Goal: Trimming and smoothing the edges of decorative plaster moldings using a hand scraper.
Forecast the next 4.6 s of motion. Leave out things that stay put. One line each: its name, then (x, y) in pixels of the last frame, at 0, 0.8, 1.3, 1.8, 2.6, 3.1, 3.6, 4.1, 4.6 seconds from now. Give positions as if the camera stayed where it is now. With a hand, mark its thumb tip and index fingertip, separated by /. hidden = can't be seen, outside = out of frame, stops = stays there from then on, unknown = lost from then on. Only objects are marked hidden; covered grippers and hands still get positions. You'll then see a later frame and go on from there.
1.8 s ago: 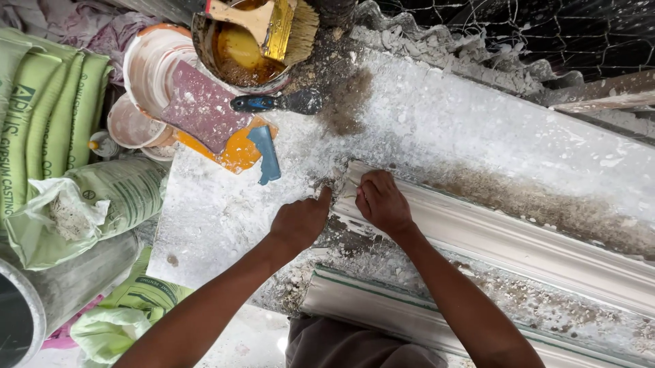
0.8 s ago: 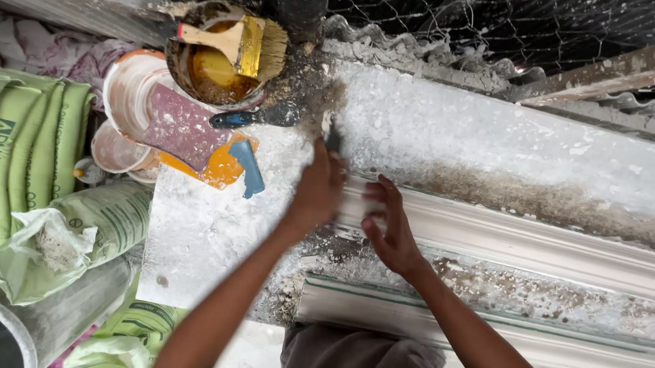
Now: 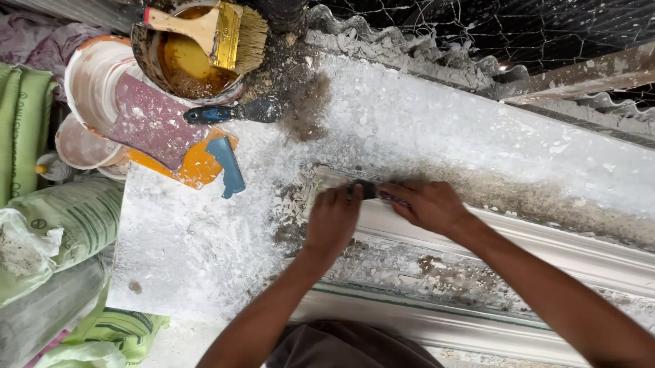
metal scraper with a purple handle: (377, 192) (337, 184) (346, 173) (347, 188) (488, 219) (569, 238) (627, 258) outside outside
left hand: (350, 199)/(354, 186) (312, 198)/(316, 179) (347, 192)/(347, 177) (335, 189)/(351, 186) (495, 221)/(502, 203) (572, 242)/(579, 223) (635, 271)/(631, 248) outside outside
right hand: (388, 204)/(380, 188) (358, 200)/(345, 180) (423, 260)/(433, 229) (508, 295)/(525, 277) (513, 295)/(531, 276) (520, 298)/(542, 281) outside outside outside

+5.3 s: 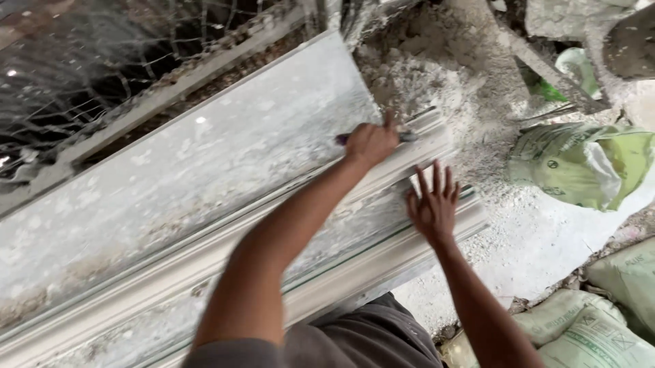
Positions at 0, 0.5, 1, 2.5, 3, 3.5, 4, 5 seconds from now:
metal scraper with a purple handle: (383, 137) (433, 106) (307, 115) outside outside outside outside outside
left hand: (386, 137)/(388, 113) (437, 101)/(433, 88) (326, 112)/(301, 123) outside outside outside outside outside
right hand: (411, 192)/(421, 166) (410, 189)/(422, 162) (411, 191)/(422, 163) outside outside outside outside outside

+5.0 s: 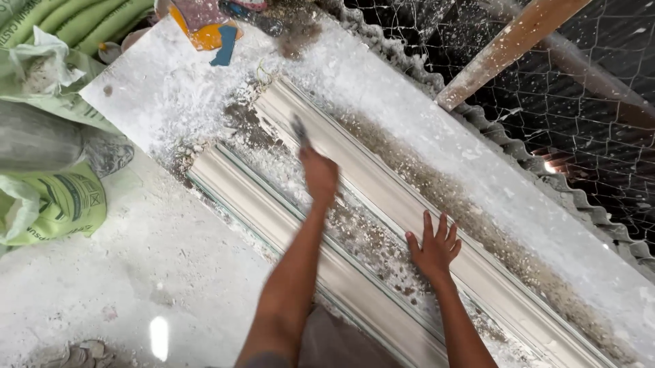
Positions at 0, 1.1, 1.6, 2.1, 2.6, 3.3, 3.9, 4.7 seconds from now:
metal scraper with a purple handle: (305, 145) (286, 122) (253, 99) (269, 144) (274, 115) (260, 106) (311, 152) (387, 215)
left hand: (312, 155)/(296, 138) (299, 141)/(286, 123) (261, 106)/(256, 94) (256, 159)/(267, 148) (251, 120)/(262, 122) (241, 110)/(257, 117) (295, 158)/(311, 162) (379, 220)/(366, 222)
right hand: (408, 236)/(426, 214) (405, 229)/(425, 208) (405, 235)/(425, 213) (410, 232)/(428, 213) (366, 253)/(388, 248) (369, 247)/(393, 242) (373, 247)/(395, 240) (375, 258)/(391, 254)

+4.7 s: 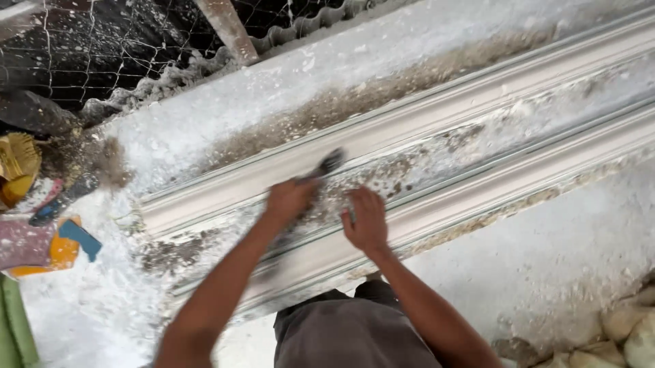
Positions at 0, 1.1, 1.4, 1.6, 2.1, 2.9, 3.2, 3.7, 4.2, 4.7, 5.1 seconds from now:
metal scraper with a purple handle: (316, 174) (445, 128) (550, 90) (549, 89) (584, 79) (634, 56) outside outside outside outside outside
left hand: (316, 183)/(314, 195) (440, 144)/(442, 139) (545, 106)/(545, 103) (542, 106)/(544, 103) (578, 93)/(580, 91) (637, 72)/(632, 71) outside outside outside outside outside
right hand: (346, 206)/(350, 190) (485, 178)/(494, 155) (484, 185)/(491, 161) (527, 181)/(532, 161) outside outside outside outside outside outside outside

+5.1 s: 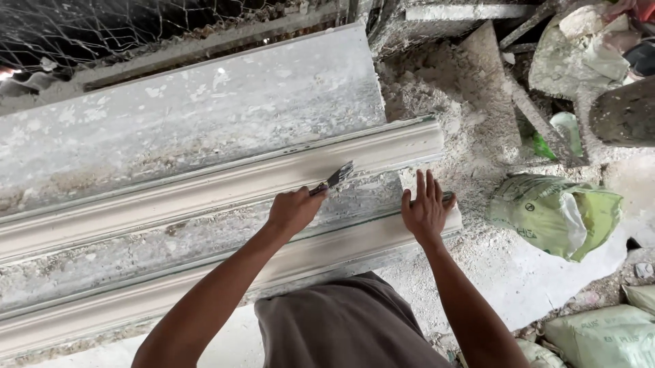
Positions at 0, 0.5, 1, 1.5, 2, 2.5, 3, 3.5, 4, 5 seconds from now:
metal scraper with a purple handle: (325, 185) (365, 176) (392, 173) (383, 173) (414, 165) (442, 148) (350, 108) (331, 118) (161, 350) outside
left hand: (319, 200)/(328, 192) (355, 190)/(367, 180) (383, 188)/(393, 180) (376, 191)/(383, 182) (407, 178)/(413, 176) (432, 156)/(450, 137) (338, 111)/(339, 110) (334, 119)/(315, 130) (171, 366)/(159, 349) outside
right hand: (408, 190)/(422, 169) (413, 189)/(422, 175) (414, 190)/(421, 177) (414, 191)/(421, 180) (414, 193)/(419, 184) (412, 197)/(419, 191) (418, 191)/(415, 191) (416, 192)/(413, 192) (364, 215)/(363, 206) outside

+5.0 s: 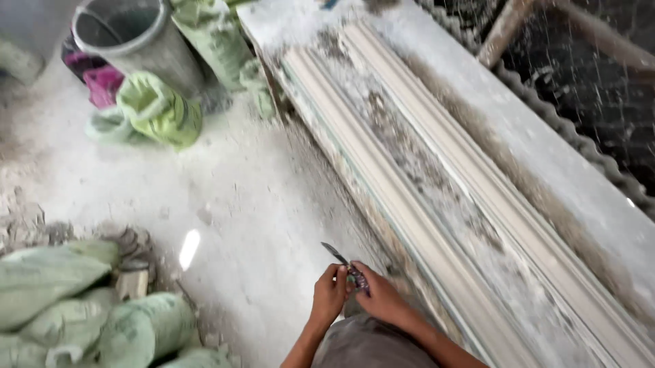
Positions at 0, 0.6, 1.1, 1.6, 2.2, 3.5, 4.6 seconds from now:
metal scraper with a purple handle: (349, 268) (381, 91) (408, 56) (389, 16) (423, 77) (636, 303) outside
left hand: (342, 261)/(343, 270) (365, 73)/(369, 56) (396, 60)/(395, 62) (391, 17)/(390, 13) (421, 82)/(423, 83) (639, 329)/(625, 312) outside
right hand: (359, 290)/(355, 262) (379, 99)/(386, 89) (409, 51)/(410, 50) (369, 27)/(385, 23) (461, 181)/(483, 194) (570, 324)/(599, 352) outside

